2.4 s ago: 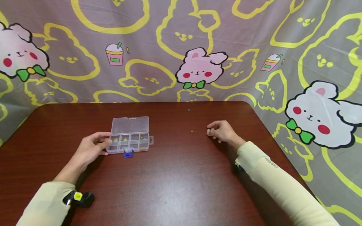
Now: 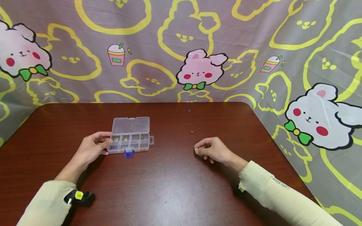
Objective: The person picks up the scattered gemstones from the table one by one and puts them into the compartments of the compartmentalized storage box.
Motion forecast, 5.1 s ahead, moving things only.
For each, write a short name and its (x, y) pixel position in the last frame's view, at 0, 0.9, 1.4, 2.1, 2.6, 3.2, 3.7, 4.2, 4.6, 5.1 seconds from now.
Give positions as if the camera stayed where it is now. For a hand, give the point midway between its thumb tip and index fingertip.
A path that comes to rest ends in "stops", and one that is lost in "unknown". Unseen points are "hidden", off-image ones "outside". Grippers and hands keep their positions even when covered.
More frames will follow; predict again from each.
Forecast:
white gemstone: (196, 149) (164, 152) (152, 146) (139, 141) (134, 141) (134, 142) (133, 147) stops
right hand: (195, 151) (163, 154) (150, 148) (137, 143) (132, 143) (132, 143) (134, 143) (150, 142) (166, 143) (183, 141)

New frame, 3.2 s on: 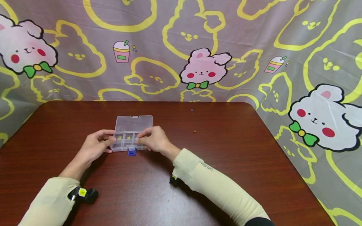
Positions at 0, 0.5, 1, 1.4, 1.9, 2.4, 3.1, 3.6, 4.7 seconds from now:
right hand: (135, 141) (136, 141) (152, 140) (169, 142) (186, 140) (196, 133) (194, 132) (194, 132) (197, 134)

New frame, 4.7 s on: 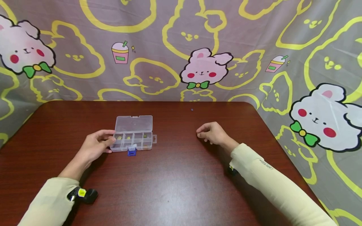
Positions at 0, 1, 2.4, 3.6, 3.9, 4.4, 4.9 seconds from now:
orange gemstone: (197, 133) (178, 145) (137, 141) (127, 140) (127, 142) (129, 145) (129, 145)
right hand: (197, 134) (178, 147) (136, 143) (125, 143) (126, 143) (134, 140) (164, 135)

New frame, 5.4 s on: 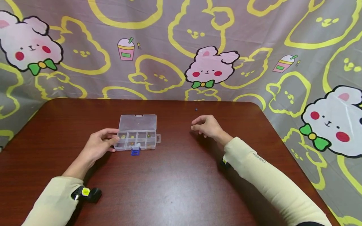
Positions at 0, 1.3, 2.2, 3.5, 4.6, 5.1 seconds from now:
small blue gemstone: (197, 109) (197, 109) (196, 109) (197, 115) (177, 147) (153, 152)
right hand: (191, 127) (196, 109) (195, 110) (196, 116) (176, 148) (152, 153)

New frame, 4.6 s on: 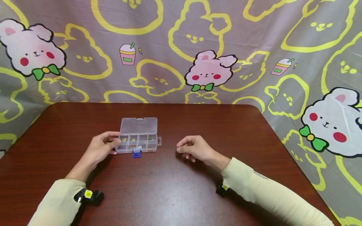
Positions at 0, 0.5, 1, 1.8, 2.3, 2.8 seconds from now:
small blue gemstone: (178, 148) (154, 152) (133, 147) (123, 141) hidden hidden
right hand: (177, 150) (153, 154) (132, 149) (122, 143) (121, 144) (134, 143)

